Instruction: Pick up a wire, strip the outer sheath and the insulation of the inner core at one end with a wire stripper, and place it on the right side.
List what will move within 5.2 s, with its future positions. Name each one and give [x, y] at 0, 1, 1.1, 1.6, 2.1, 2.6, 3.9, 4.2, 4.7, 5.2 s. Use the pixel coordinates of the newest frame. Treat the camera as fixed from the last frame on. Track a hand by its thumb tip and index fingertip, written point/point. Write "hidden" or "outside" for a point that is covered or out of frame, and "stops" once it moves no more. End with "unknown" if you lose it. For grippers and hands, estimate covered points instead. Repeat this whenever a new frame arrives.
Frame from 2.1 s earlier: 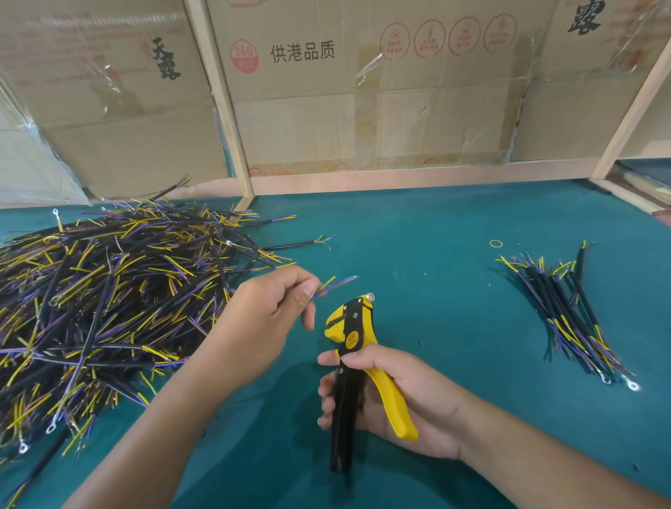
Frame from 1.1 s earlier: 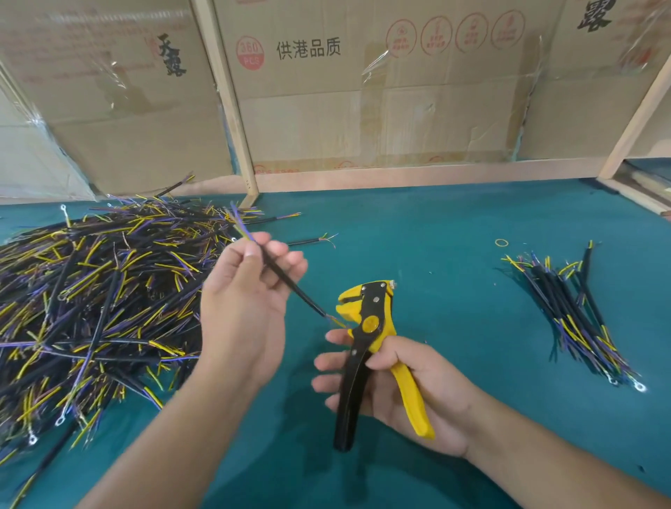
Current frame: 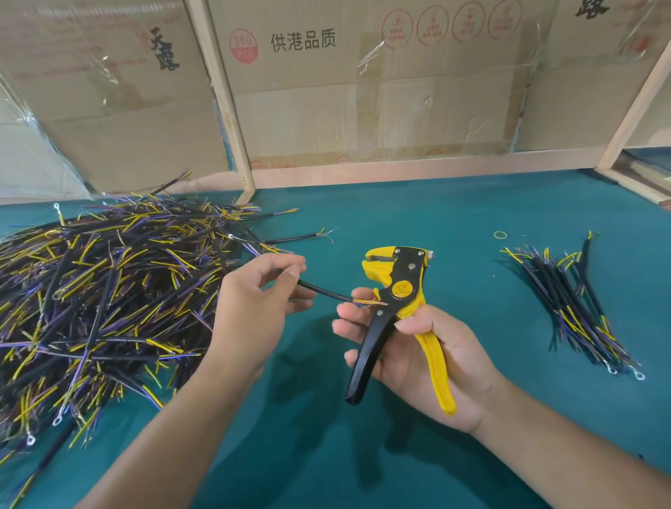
yellow and black wire stripper: [402, 301] [406, 300] [405, 300] [408, 301] [418, 311] [424, 311] [426, 308] stops
short black three-core wire: [309, 285] [319, 322] [319, 322] [324, 316] [337, 323] [343, 319] [337, 318] [340, 312] [338, 304] [332, 309]
left hand: [289, 268]/[299, 259] [349, 287]/[349, 307] [348, 286]/[352, 304] [348, 292]/[354, 303] [372, 317]/[371, 322] [370, 311]/[379, 313] [367, 309]/[371, 309] [367, 310]/[371, 308] [362, 307]/[368, 301] [357, 298]/[363, 302]
right hand: [390, 330]/[347, 291] [398, 325]/[355, 297] [397, 325]/[355, 298] [379, 320]/[361, 303] [371, 308]/[375, 326] [380, 304]/[379, 320] [389, 302]/[383, 315] stops

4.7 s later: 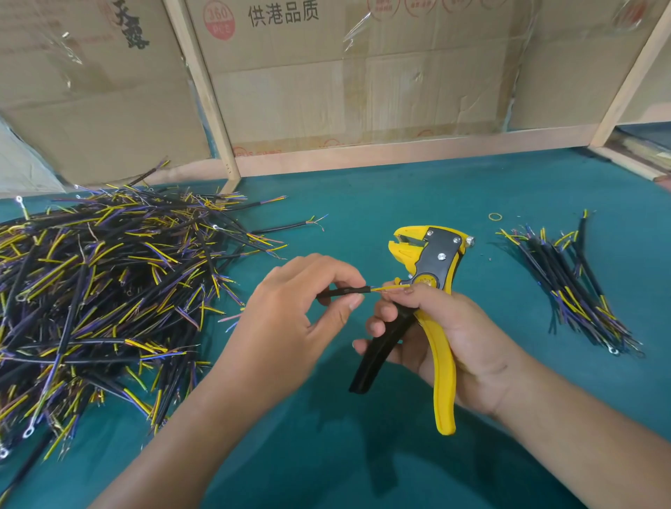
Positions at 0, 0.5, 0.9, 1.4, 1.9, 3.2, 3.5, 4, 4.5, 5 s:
yellow and black wire stripper: [424, 293] [425, 292] [426, 290] [424, 289] [413, 302] [396, 317] [399, 292] [406, 279] [401, 291] [395, 302]
short black three-core wire: [329, 294] [323, 299] [323, 296] [302, 285] [308, 276] [248, 271] [230, 287] [245, 290] [257, 297] [261, 290]
left hand: [356, 296]/[362, 289] [350, 287]/[357, 291] [346, 285]/[353, 286] [328, 272]/[334, 274] [322, 289]/[344, 283] [248, 217]/[238, 211] [259, 236]/[257, 247] [292, 245]/[290, 263] [292, 267]/[287, 266] [298, 268]/[300, 272]
right hand: [378, 294]/[381, 306] [380, 293]/[379, 305] [382, 292]/[380, 301] [380, 288]/[373, 295] [367, 308]/[360, 306] [363, 310]/[339, 327] [377, 309]/[354, 286] [379, 288]/[352, 284] [375, 313]/[362, 312] [372, 326]/[358, 333]

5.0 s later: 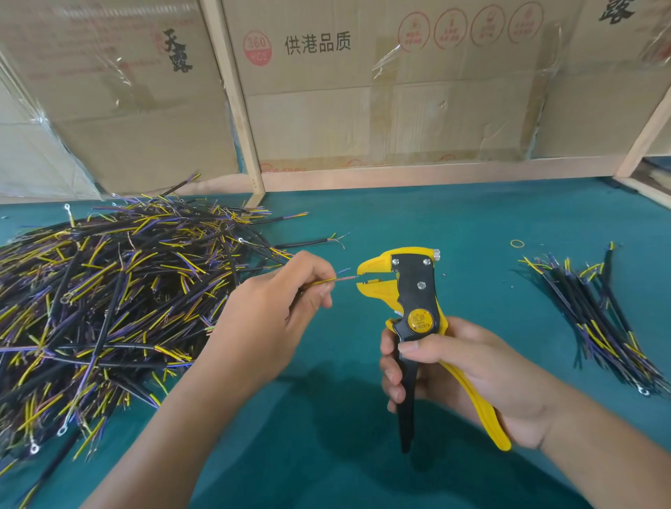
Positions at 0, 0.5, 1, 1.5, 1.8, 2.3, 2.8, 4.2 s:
yellow and black wire stripper: [420, 327] [422, 335] [424, 336] [424, 337] [422, 338] [424, 339] [420, 343] [425, 341]
short black three-core wire: [288, 306] [293, 312] [292, 314] [298, 315] [298, 316] [298, 314] [289, 311] [288, 306]
left hand: [325, 287]/[327, 291] [340, 289]/[343, 297] [336, 291]/[337, 299] [344, 290]/[343, 299] [343, 291]/[342, 299] [347, 294]/[342, 299] [337, 302]/[336, 302] [331, 305]/[329, 295]
right hand: [396, 350]/[382, 355] [386, 355]/[392, 369] [386, 354]/[397, 373] [386, 354]/[397, 376] [389, 355]/[395, 375] [387, 352]/[397, 378] [381, 358]/[394, 382] [388, 353]/[397, 382]

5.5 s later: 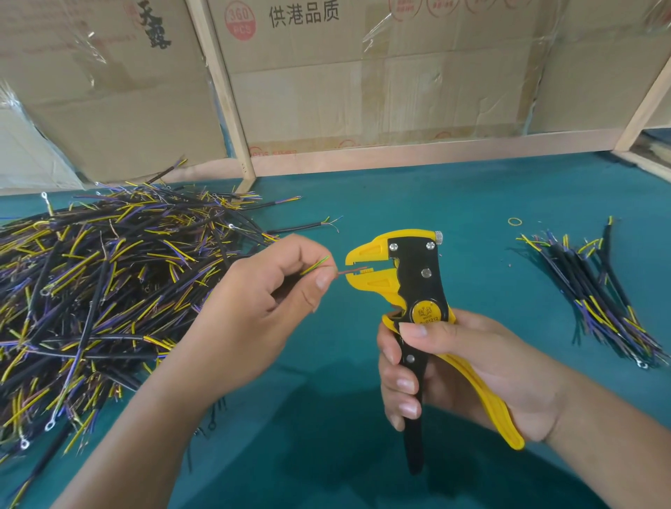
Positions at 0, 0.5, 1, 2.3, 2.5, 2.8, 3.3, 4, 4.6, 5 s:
yellow and black wire stripper: [426, 321] [426, 325] [428, 323] [427, 311] [429, 314] [429, 310] [436, 304] [435, 306] [439, 300] [427, 319]
short black three-core wire: [275, 299] [276, 299] [278, 299] [270, 302] [267, 301] [265, 302] [239, 291] [306, 323] [282, 303] [282, 285]
left hand: [333, 269]/[332, 286] [334, 273]/[334, 290] [336, 271]/[334, 291] [329, 283]/[321, 292] [323, 282]/[317, 292] [326, 284]/[320, 294] [293, 261]/[292, 279] [366, 314]/[356, 324] [339, 294]/[340, 286] [323, 259]/[316, 259]
right hand: [396, 336]/[393, 362] [390, 340]/[399, 371] [387, 349]/[403, 374] [395, 332]/[421, 355] [396, 343]/[419, 355] [397, 341]/[420, 355] [405, 327]/[395, 335] [387, 314]/[395, 331] [402, 314]/[390, 325] [394, 338]/[376, 353]

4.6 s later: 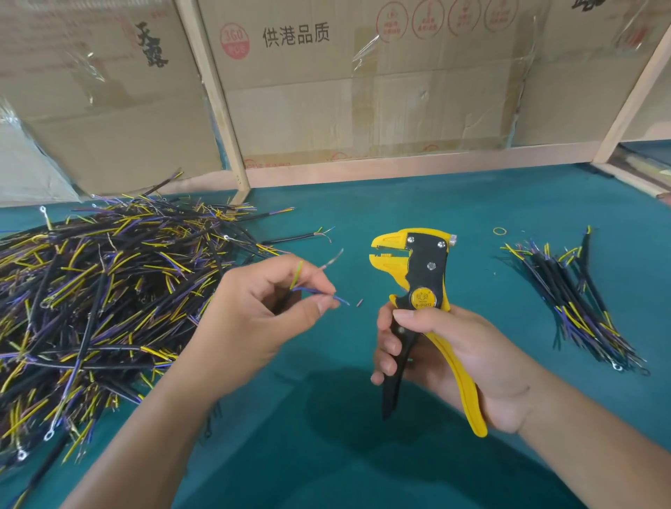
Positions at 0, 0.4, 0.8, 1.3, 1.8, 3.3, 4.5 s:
yellow and black wire stripper: [423, 309] [411, 326] [412, 330] [411, 333] [416, 334] [428, 323] [468, 271]
short black three-core wire: [275, 313] [275, 296] [297, 301] [314, 312] [319, 316] [313, 313] [253, 282]
left hand: [329, 304]/[330, 296] [314, 271]/[307, 271] [321, 266]/[320, 271] [334, 274]/[332, 283] [340, 279]/[339, 286] [336, 276]/[326, 293] [265, 240]/[244, 267]
right hand: [388, 322]/[377, 333] [380, 345]/[365, 360] [379, 347]/[365, 362] [380, 349]/[366, 366] [377, 345]/[378, 374] [383, 324]/[419, 365] [443, 268]/[429, 286]

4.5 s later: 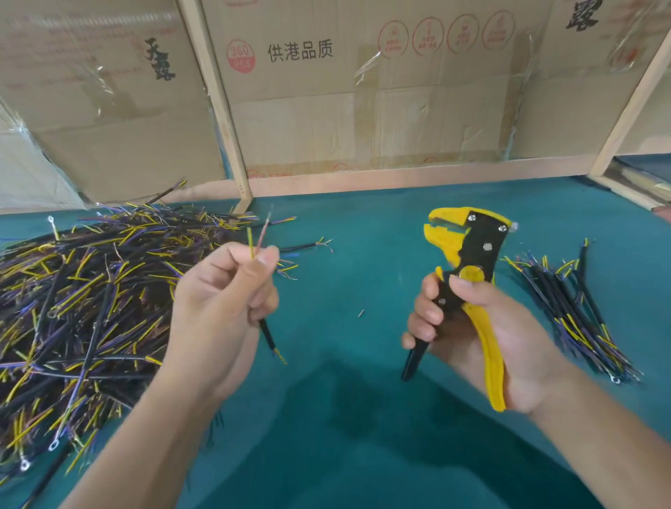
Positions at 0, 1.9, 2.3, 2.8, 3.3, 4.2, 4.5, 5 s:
yellow and black wire stripper: [469, 285] [405, 322] [399, 325] [397, 325] [396, 325] stops
short black three-core wire: [258, 294] [549, 287] hidden hidden hidden hidden hidden hidden
short black three-core wire: [288, 249] [288, 249] [288, 249] [290, 251] [324, 219] [320, 323] [305, 327] [313, 334]
left hand: [270, 253]/[250, 280] [535, 246]/[517, 262] [264, 244]/[267, 249] [285, 250]/[292, 242] [324, 204]/[319, 209] [336, 290]/[350, 313] [321, 285]/[337, 306] [330, 302]/[341, 325]
right hand: [444, 282]/[430, 299] [393, 339]/[386, 341] [375, 327]/[365, 345] [372, 324]/[363, 345] [374, 320]/[364, 344] [371, 321]/[359, 348] [375, 321]/[363, 348] [368, 324]/[358, 340]

